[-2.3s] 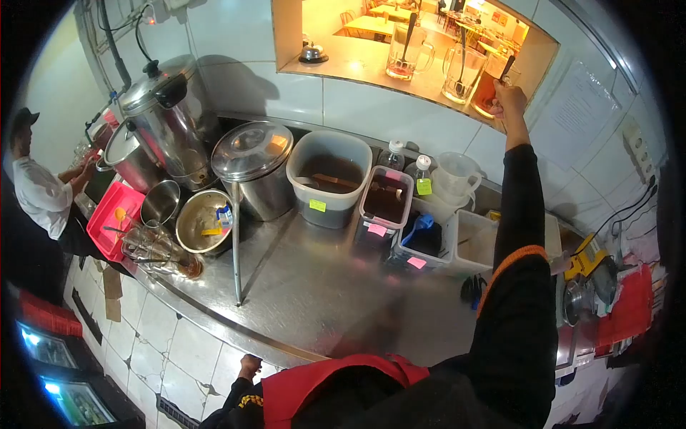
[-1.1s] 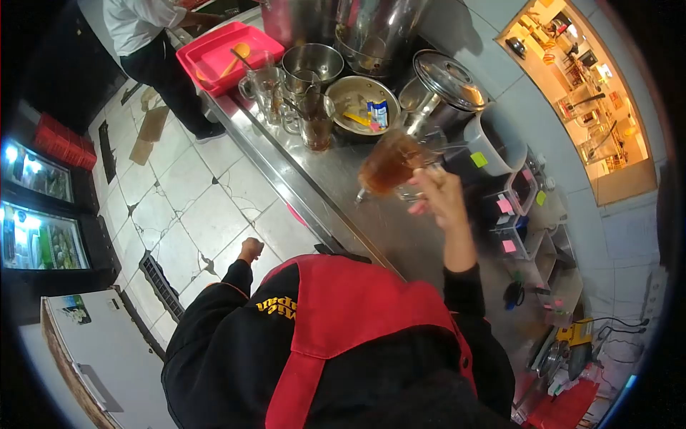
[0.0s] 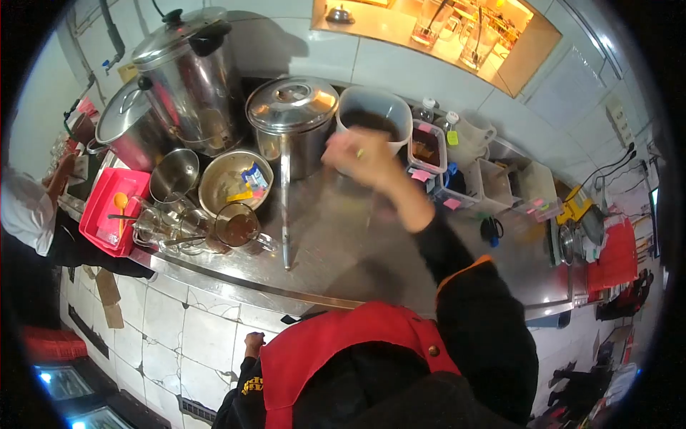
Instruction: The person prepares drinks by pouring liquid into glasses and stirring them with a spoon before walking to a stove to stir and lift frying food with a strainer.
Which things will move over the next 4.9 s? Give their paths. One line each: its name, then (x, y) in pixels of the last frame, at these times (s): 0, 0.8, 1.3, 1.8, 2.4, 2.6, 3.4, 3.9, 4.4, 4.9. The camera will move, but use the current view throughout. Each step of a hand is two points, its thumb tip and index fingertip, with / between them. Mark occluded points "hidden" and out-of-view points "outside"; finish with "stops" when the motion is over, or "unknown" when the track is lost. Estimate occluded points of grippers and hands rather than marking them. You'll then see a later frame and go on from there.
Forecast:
empty clear glass mug: (478, 47) (474, 54) (486, 55) (419, 141) (283, 265) (272, 271) (267, 259) (273, 252) (277, 245) (279, 245)
long-handled steel ladle: (285, 202) (285, 202) (285, 202) (285, 202) (285, 202) (285, 202) (295, 185) (313, 189) stops
left hand: (264, 333)/(264, 336) (266, 333)/(266, 335) (267, 329)/(268, 333) (268, 319)/(265, 324) (283, 309)/(277, 298) (271, 301)/(276, 301) (264, 285)/(265, 291) (271, 274)/(271, 279) (275, 267)/(270, 278) (275, 269)/(270, 279)
right hand: (331, 157)/(332, 143) (463, 35)/(505, 40) (475, 48)/(506, 58) (425, 145)/(440, 107) (304, 294)/(278, 241) (295, 295)/(265, 249) (307, 254)/(308, 252) (339, 213)/(329, 212) (449, 28)/(465, 31) (443, 19)/(446, 29)

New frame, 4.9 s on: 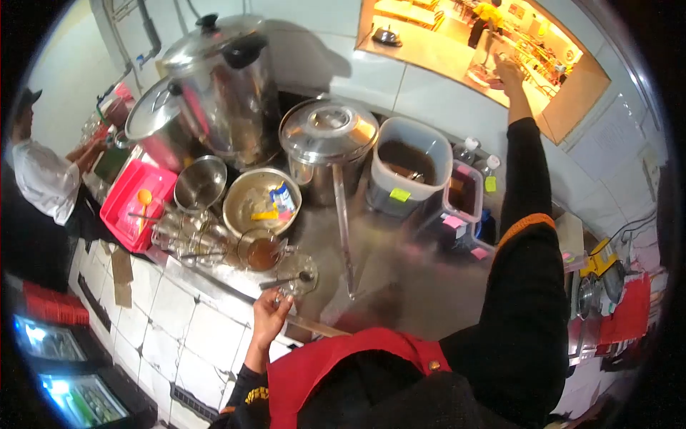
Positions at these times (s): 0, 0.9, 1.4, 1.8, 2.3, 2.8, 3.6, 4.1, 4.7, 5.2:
empty clear glass mug: (297, 276) (279, 289) (280, 288) (276, 294) stops
glass mug with red residue: (488, 59) (330, 261) (315, 268) stops
long metal spoon: hidden (257, 270) (257, 270) (257, 270) (266, 256) (227, 294) (263, 312) hidden hidden hidden
long metal spoon: (200, 255) (200, 255) (200, 255) (200, 255) (197, 258) (186, 231) (263, 297) hidden hidden hidden
long metal spoon: (312, 302) (312, 302) (312, 302) (312, 302) hidden hidden hidden (299, 296) (282, 306) (264, 303)
long metal spoon: hidden hidden hidden hidden hidden hidden hidden (196, 230) (155, 286) (251, 300)
left hand: (290, 298)/(283, 306) (270, 311)/(264, 311) (283, 316)/(275, 313) (271, 324)/(250, 306) (195, 267)/(187, 263) (180, 245)/(180, 252) (250, 310)/(248, 297) (199, 225)/(194, 222) (126, 271)/(127, 260) (254, 302)/(247, 290)
right hand: (494, 53)/(496, 63) (362, 261)/(363, 265) (322, 297)/(328, 300) (316, 308)/(330, 278) (269, 248)/(275, 242) (252, 268)/(241, 271) (286, 309)/(276, 305) (306, 300)/(300, 294) (305, 294)/(307, 291) (271, 302)/(276, 298)

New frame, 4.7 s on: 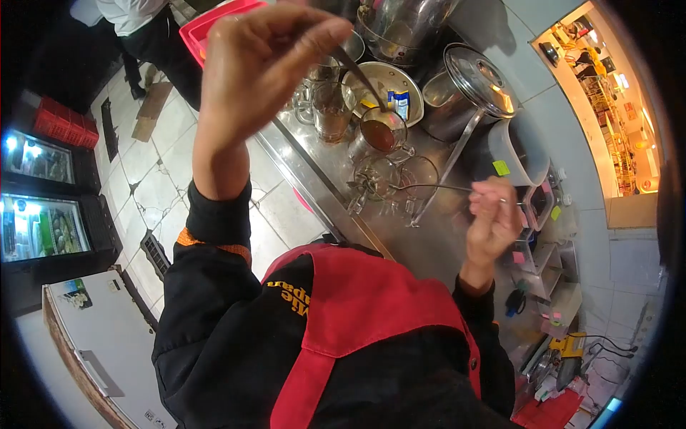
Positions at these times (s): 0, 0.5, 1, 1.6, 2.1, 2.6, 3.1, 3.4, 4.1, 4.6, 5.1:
empty clear glass mug: (375, 178) (375, 178) (375, 178) (375, 178) (375, 178) (375, 178) (375, 178) (375, 178) (375, 178) (369, 174) (341, 141)
long metal spoon: (445, 188) (397, 178) hidden hidden hidden hidden hidden hidden hidden hidden hidden
long metal spoon: (359, 75) (382, 167) hidden hidden hidden hidden hidden hidden hidden hidden hidden
long metal spoon: hidden hidden (282, 42) (371, 125) hidden hidden hidden hidden hidden hidden hidden
long metal spoon: (250, 39) (250, 39) (250, 39) (250, 39) (250, 39) (250, 24) (357, 63) (387, 156) hidden hidden hidden
left hand: (339, 32)/(336, 26) (386, 171)/(385, 155) (296, 63)/(290, 62) (363, 83)/(363, 81) (324, 59)/(313, 52) (261, 22)/(253, 29) (343, 22)/(346, 28) (392, 167)/(392, 158) (360, 230)/(355, 208) (346, 194)/(342, 196) (328, 167)/(321, 177)
right hand: (485, 187)/(480, 187) (404, 181)/(409, 179) (415, 188)/(422, 180) (444, 186)/(449, 183) (449, 190)/(452, 189) (454, 196)/(458, 194) (453, 198)/(457, 195) (450, 200)/(454, 197) (425, 150)/(431, 147) (407, 147)/(411, 162) (419, 155)/(417, 158)

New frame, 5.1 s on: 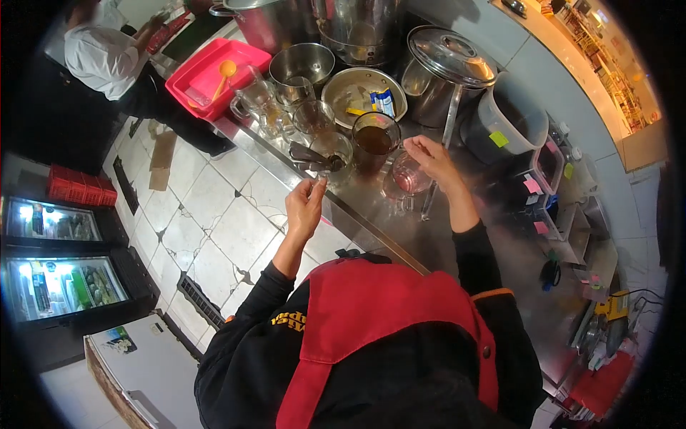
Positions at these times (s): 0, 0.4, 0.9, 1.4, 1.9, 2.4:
glass mug with red residue: (408, 177) (407, 181) (380, 187) (360, 183) stops
left hand: (322, 182)/(319, 192) (322, 177)/(317, 189) (357, 222)/(351, 222) (373, 235)/(375, 215) (316, 239)/(304, 247) (308, 226)/(301, 229)
right hand: (405, 148)/(407, 152) (416, 194)/(421, 173) (391, 182)/(389, 169) (387, 181)/(389, 177) (526, 240)/(520, 247) (505, 333)/(514, 348)

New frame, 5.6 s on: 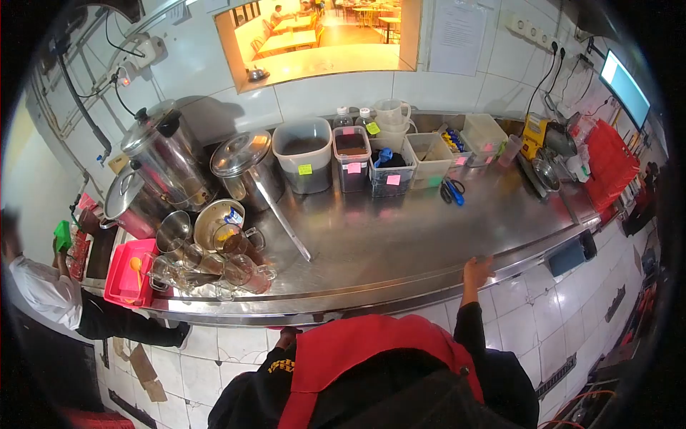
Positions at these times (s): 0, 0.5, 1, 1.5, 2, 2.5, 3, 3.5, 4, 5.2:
right hand: (476, 259)/(494, 256) (474, 259)/(490, 254) (476, 259)/(492, 254) (475, 259)/(490, 255) (475, 259)/(489, 256) (475, 259)/(490, 255) (475, 259)/(490, 255) (475, 259)/(491, 255) (476, 261)/(491, 255) (451, 406)/(450, 407)

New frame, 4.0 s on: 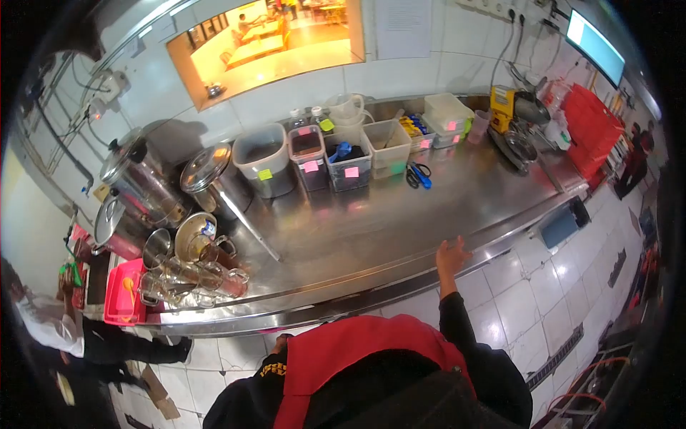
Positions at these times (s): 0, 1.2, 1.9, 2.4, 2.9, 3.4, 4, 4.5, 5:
left hand: (297, 339)/(295, 338) (430, 294)/(436, 292) (460, 272)/(478, 261) (456, 266)/(463, 256) (457, 320)/(461, 316) (529, 350)/(528, 348) (516, 401)/(515, 397) outside (555, 414)/(554, 411)
right hand: (447, 243)/(463, 235) (449, 392)/(448, 394) (414, 420)/(411, 419) outside outside outside outside unknown

